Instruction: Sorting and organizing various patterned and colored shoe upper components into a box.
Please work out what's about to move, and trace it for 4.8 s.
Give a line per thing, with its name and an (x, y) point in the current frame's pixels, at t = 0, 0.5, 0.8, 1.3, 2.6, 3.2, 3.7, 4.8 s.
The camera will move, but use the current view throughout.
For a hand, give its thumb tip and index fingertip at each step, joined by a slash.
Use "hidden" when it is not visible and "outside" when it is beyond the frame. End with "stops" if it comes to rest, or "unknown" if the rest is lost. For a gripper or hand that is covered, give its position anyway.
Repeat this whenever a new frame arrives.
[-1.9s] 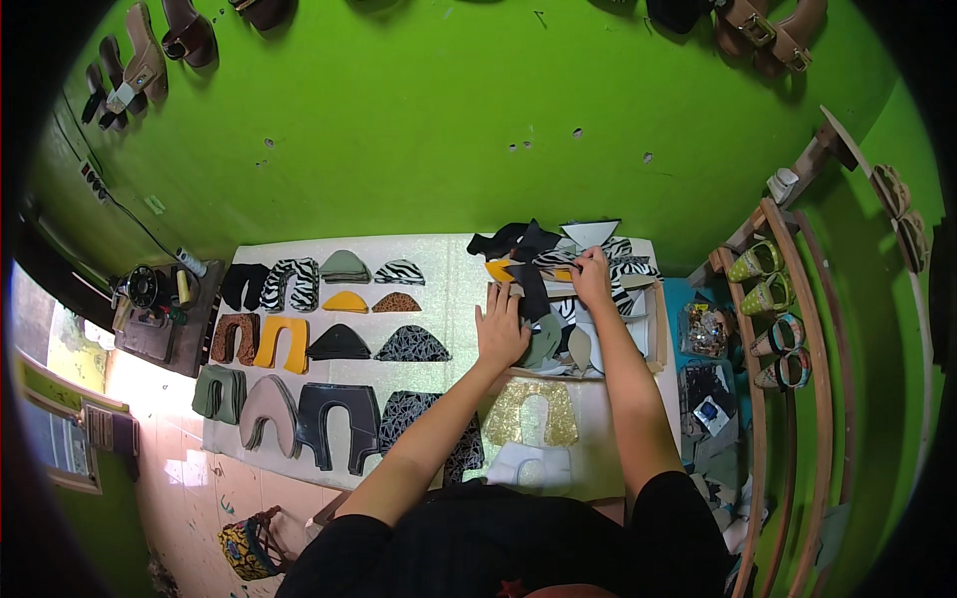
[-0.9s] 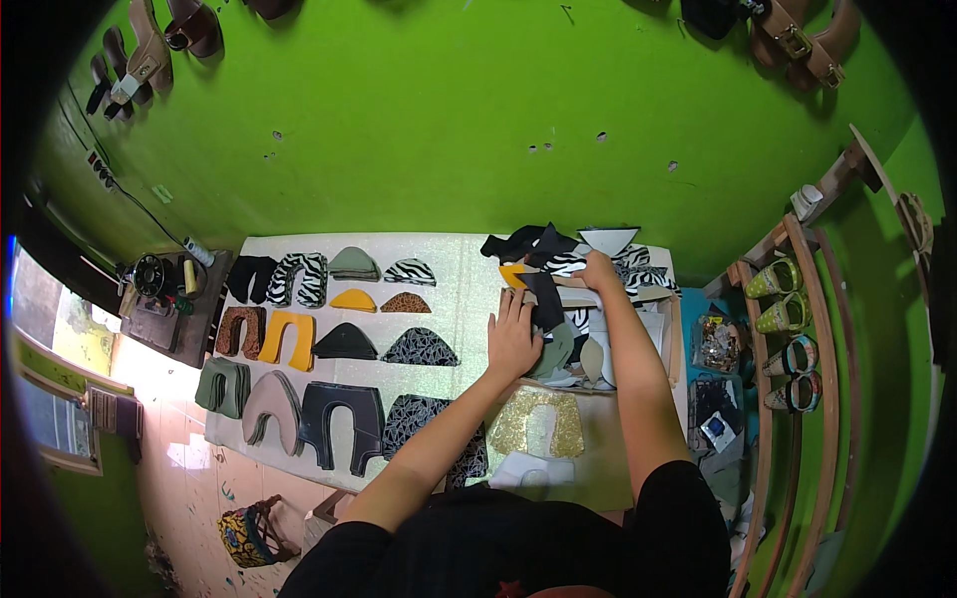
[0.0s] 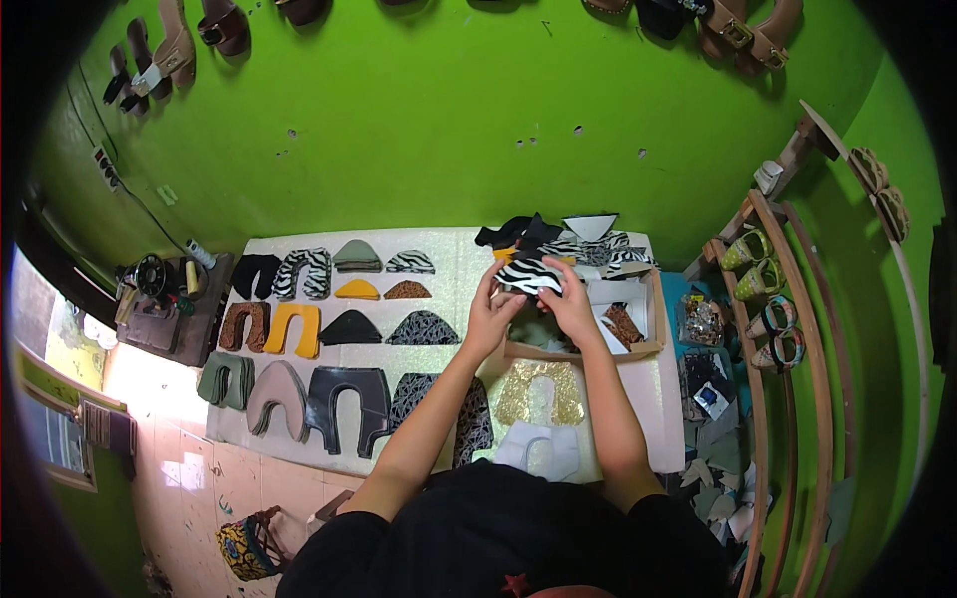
zebra-print toe piece: (528, 277) (466, 309) (425, 310) (409, 308) (404, 312) (421, 312) (425, 267) (411, 261)
left hand: (522, 299)/(501, 261) (460, 323)/(447, 290) (416, 323)/(409, 302) (389, 316)/(390, 318) (392, 311)/(381, 293) (403, 323)/(399, 305) (389, 291)/(388, 282) (422, 297)/(412, 268)
right hand: (539, 290)/(543, 262) (486, 323)/(493, 293) (455, 323)/(463, 316) (438, 311)/(440, 313) (435, 321)/(430, 305) (446, 320)/(455, 305) (445, 271)/(452, 265) (429, 271)/(436, 262)

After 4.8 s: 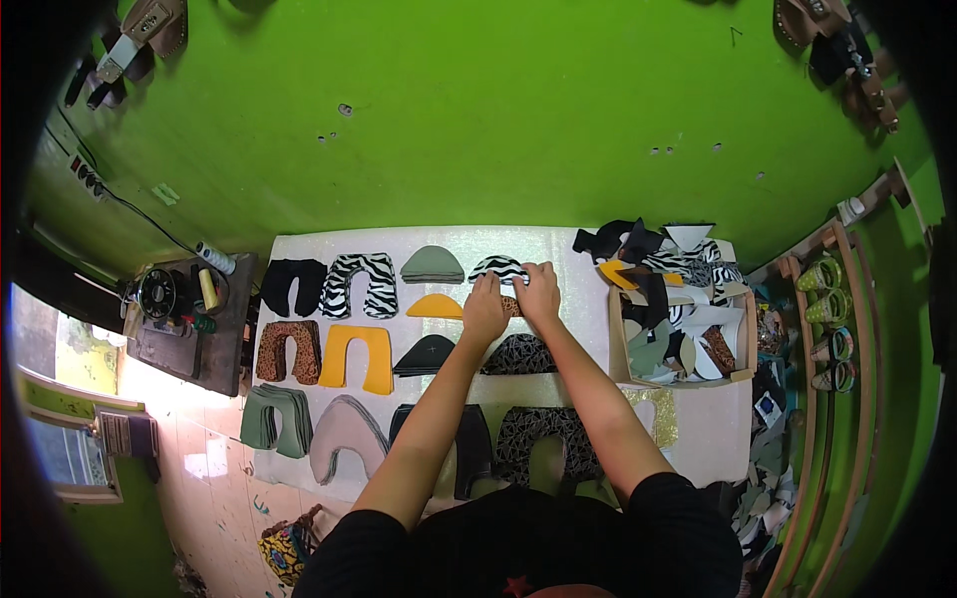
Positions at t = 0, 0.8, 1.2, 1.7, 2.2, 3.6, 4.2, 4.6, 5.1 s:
zebra-print toe piece: hidden hidden hidden hidden (662, 259) (647, 257) (674, 289) (705, 315) (650, 357)
zebra-print toe piece: hidden hidden hidden hidden hidden (652, 307) (640, 302) (637, 310) (632, 372)
left hand: (508, 309)/(494, 274) (628, 381)/(636, 352) (656, 371)/(657, 340) (644, 352)/(646, 335) (646, 354)/(648, 339) (645, 320)/(643, 314) (637, 312)/(634, 304) (629, 319)/(625, 315) (626, 352)/(632, 340)
right hand: (518, 279)/(525, 268) (656, 371)/(660, 361) (657, 393)/(663, 376) (667, 336)/(668, 330) (656, 309)/(666, 305) (652, 269)/(661, 253) (679, 306)/(686, 282) (707, 329)/(722, 302) (674, 371)/(675, 339)

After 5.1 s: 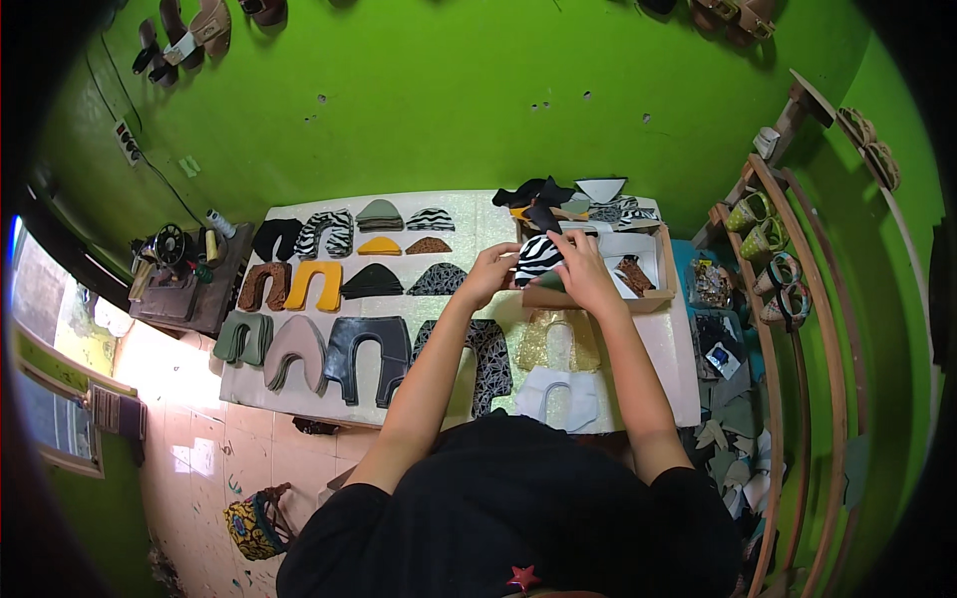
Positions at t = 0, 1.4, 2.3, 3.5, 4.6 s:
zebra-print toe piece: (538, 257) (451, 268) (435, 221) (441, 229) (437, 219)
zebra-print toe piece: (523, 272) (439, 282) hidden hidden hidden
left hand: (517, 255)/(526, 250) (445, 279)/(455, 270) (418, 243)/(415, 233) (434, 248)/(422, 243) (519, 300)/(518, 278)
right hand: (562, 269)/(554, 234) (475, 270)/(464, 246) (456, 225)/(460, 222) (455, 224)/(457, 217) (559, 271)/(559, 266)

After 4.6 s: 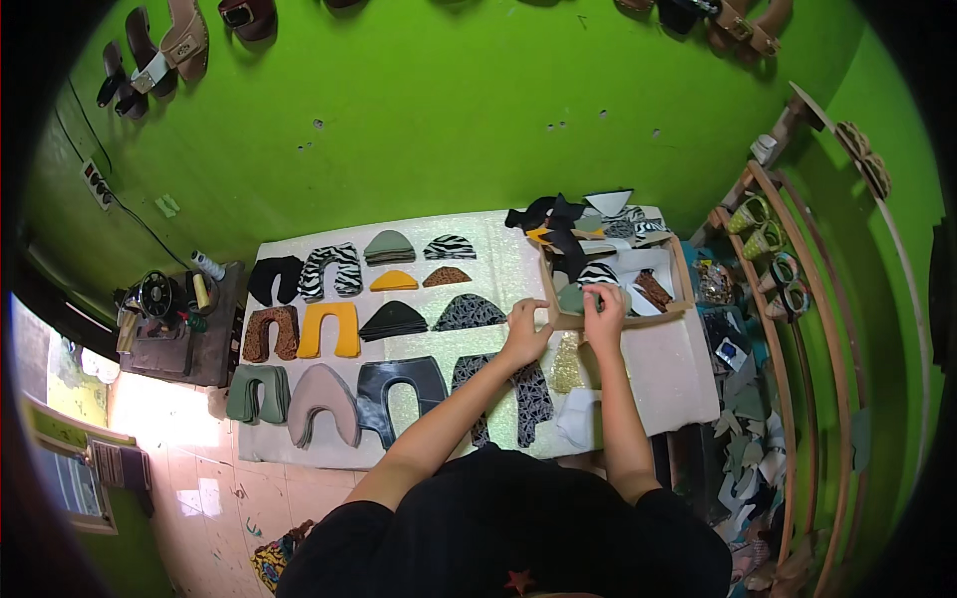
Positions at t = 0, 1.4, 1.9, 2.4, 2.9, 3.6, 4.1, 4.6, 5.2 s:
right hand: (589, 296)/(588, 291) (594, 279)/(606, 263) (596, 276)/(607, 262) (595, 284)/(605, 272) (593, 287)/(603, 273) (593, 291)/(602, 276) (591, 299)/(598, 291) (587, 294)/(599, 275) (598, 275)/(598, 272)

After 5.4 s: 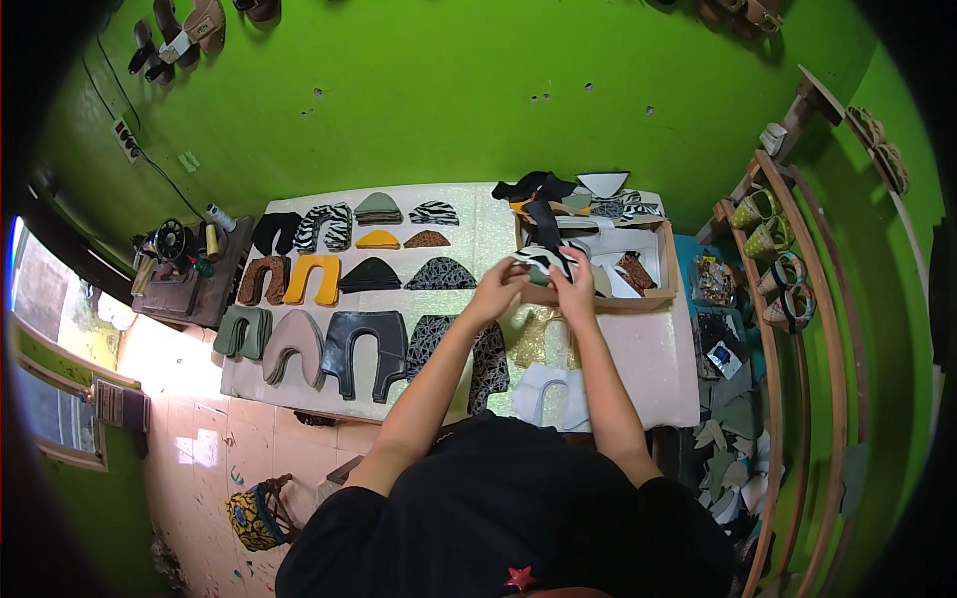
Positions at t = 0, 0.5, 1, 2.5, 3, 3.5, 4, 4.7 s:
zebra-print toe piece: (541, 262) (476, 271) (452, 273) (438, 219) stops
left hand: (525, 278)/(524, 257) (458, 272)/(468, 253) (440, 283)/(453, 261) (434, 245)/(418, 225) (437, 239)/(420, 228) (432, 233)/(416, 226) (459, 258)/(461, 255) (567, 288)/(564, 261)
right hand: (551, 267)/(559, 252) (492, 273)/(495, 255) (471, 270)/(473, 260) (454, 222)/(462, 218) (455, 219)/(455, 210) (451, 241)/(456, 225) (452, 294)/(451, 288) (591, 255)/(598, 247)

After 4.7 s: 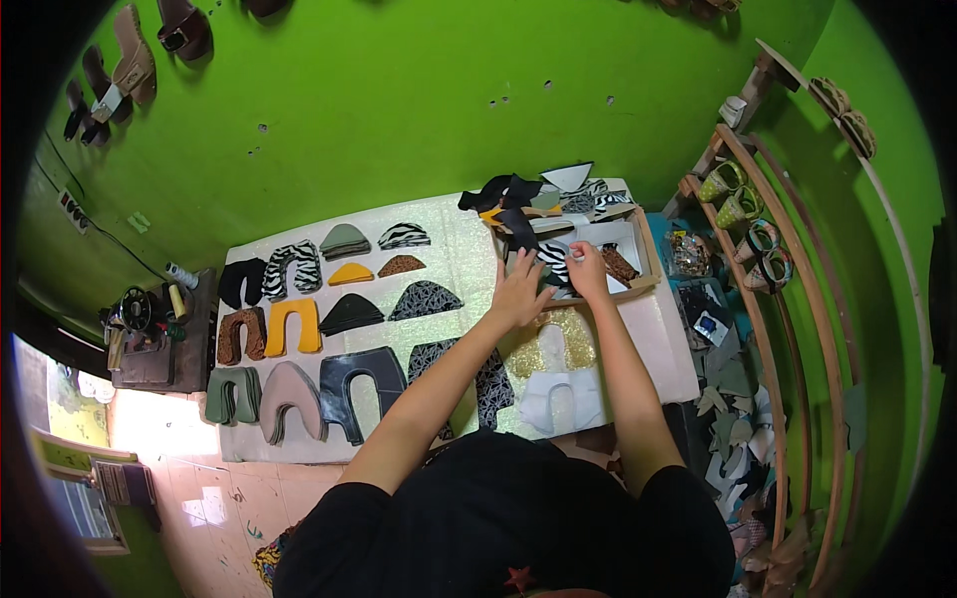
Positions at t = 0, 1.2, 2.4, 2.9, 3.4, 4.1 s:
zebra-print toe piece: (555, 260) (561, 254) (543, 219) (543, 221) (538, 215) (531, 267)
zebra-print toe piece: hidden (586, 189) (601, 187) (578, 185) (603, 200) (542, 261)
left hand: (553, 293)/(545, 265) (545, 287)/(530, 252) (532, 221)/(531, 218) (531, 219)/(529, 218) (524, 215)/(525, 212) (515, 260)/(525, 265)
right hand: (569, 254)/(575, 244) (570, 249)/(571, 247) (571, 200)/(585, 196) (576, 186)/(583, 185) (597, 190)/(599, 186) (543, 261)/(544, 257)

